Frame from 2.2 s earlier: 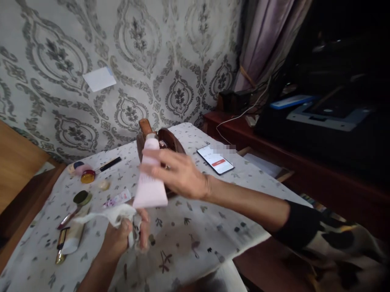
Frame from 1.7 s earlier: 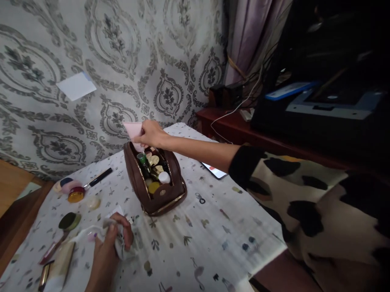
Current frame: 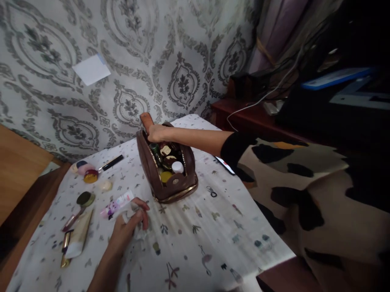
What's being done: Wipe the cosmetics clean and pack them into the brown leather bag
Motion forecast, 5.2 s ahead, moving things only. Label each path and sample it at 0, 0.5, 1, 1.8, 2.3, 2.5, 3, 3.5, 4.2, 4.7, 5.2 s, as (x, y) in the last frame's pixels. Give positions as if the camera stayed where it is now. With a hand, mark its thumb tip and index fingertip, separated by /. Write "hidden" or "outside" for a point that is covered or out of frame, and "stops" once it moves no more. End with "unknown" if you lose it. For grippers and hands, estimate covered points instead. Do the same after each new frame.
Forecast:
white wipe: (131, 221) (129, 220) (106, 167) (106, 162) (114, 202) (114, 209) (99, 207) (90, 234) (94, 245) (106, 220) (116, 230)
slim black tube: (112, 163) (112, 163) (112, 163) (102, 155) (109, 192) (111, 197) (111, 223) (97, 234) (93, 235) (114, 207) (125, 226)
left hand: (141, 208)/(146, 210) (135, 203)/(142, 207) (105, 168)/(106, 166) (106, 165)/(100, 161) (120, 199)/(105, 180) (121, 203)/(106, 184) (106, 201)/(99, 191) (75, 205)/(97, 205) (67, 211)/(99, 207) (127, 214)/(128, 210) (135, 239)/(129, 237)

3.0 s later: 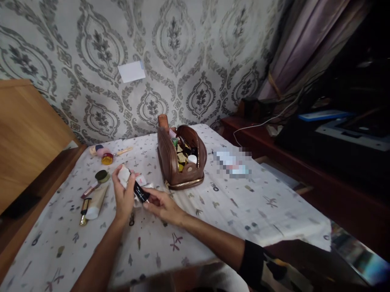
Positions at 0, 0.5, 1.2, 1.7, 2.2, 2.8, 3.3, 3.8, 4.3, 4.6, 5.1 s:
white wipe: (126, 178) (120, 195) (124, 202) (133, 187) (140, 196) (141, 198) (147, 201) (140, 192) (126, 192) (130, 199) (142, 210)
slim black tube: (138, 190) (129, 194) (127, 193) (142, 178) (152, 191) (159, 191) (158, 192) (157, 186) (150, 188) stops
left hand: (133, 174)/(125, 166) (115, 169)/(125, 176) (110, 172)/(128, 177) (151, 185)/(149, 185) (156, 204)/(148, 204) (155, 205)/(152, 199) (153, 201)/(154, 197) (145, 192)/(145, 190) (136, 185)/(137, 186) (127, 172)/(129, 181) (129, 168)/(140, 175)
right hand: (141, 207)/(137, 190) (140, 211)/(134, 207) (138, 213)/(141, 207) (139, 204)/(146, 203) (151, 192)/(150, 182) (158, 185)/(155, 183) (155, 194)/(151, 193) (163, 184)/(159, 181) (157, 192)/(156, 185) (154, 199)/(154, 194) (147, 208)/(145, 200)

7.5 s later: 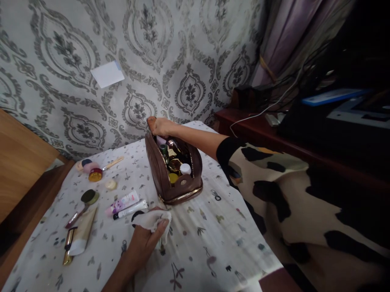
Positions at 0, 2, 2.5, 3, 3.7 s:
white wipe: (154, 221) (150, 217) (114, 176) (119, 164) (117, 147)
left hand: (165, 217)/(168, 225) (161, 218)/(164, 226) (117, 173)/(118, 175) (121, 168)/(119, 165) (117, 159)/(115, 149)

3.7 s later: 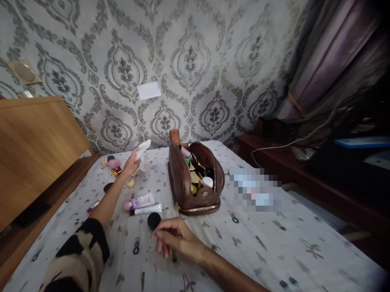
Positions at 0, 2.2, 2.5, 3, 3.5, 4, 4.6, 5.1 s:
white wipe: (143, 150) (166, 229) (156, 224) (153, 229) (159, 223) (156, 223) (140, 209) (156, 220)
slim beige tube: hidden (168, 199) (162, 192) (171, 205) (171, 207) (158, 197) (143, 206) (159, 189)
left hand: (141, 160)/(140, 151) (173, 222)/(168, 211) (161, 204)/(160, 212) (164, 208)/(159, 221) (168, 217)/(160, 220) (160, 207)/(157, 204) (139, 191)/(140, 187) (159, 204)/(162, 198)
right hand: (155, 232)/(152, 242) (158, 225)/(165, 208) (159, 230)/(157, 204) (179, 204)/(179, 201) (174, 204)/(182, 218) (162, 220)/(162, 215) (148, 247)/(155, 226) (163, 223)/(164, 214)

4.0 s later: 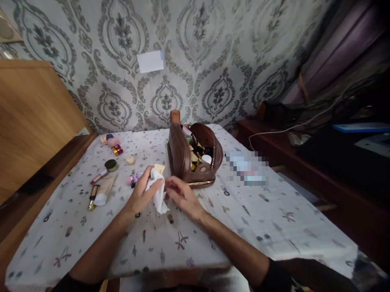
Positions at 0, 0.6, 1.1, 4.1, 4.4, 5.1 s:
white wipe: (158, 191) (143, 180) (157, 190) hidden (169, 200) (168, 204)
slim beige tube: (158, 173) (143, 180) (159, 166) hidden hidden hidden
left hand: (162, 178)/(159, 176) (142, 163)/(142, 161) (160, 176)/(163, 172) unknown
right hand: (164, 189)/(163, 186) (151, 210)/(156, 195) (164, 192)/(165, 185) (186, 127)/(186, 130) (186, 127)/(187, 129) (190, 121)/(188, 123)

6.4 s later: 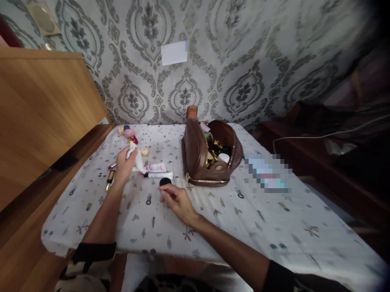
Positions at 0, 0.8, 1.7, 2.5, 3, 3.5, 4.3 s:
white wipe: (135, 158) (127, 172) (122, 175) (124, 179) hidden hidden (161, 213)
large cream tube with white cap: (128, 170) (128, 170) (128, 170) (128, 170) (128, 170) (128, 170) (166, 190)
left hand: (136, 149)/(136, 153) (128, 175)/(122, 169) (125, 175)/(123, 171) (131, 176)/(124, 173) unknown
right hand: (162, 192)/(157, 192) (162, 195)/(155, 193) (161, 197)/(153, 195) (164, 213)/(158, 211) unknown

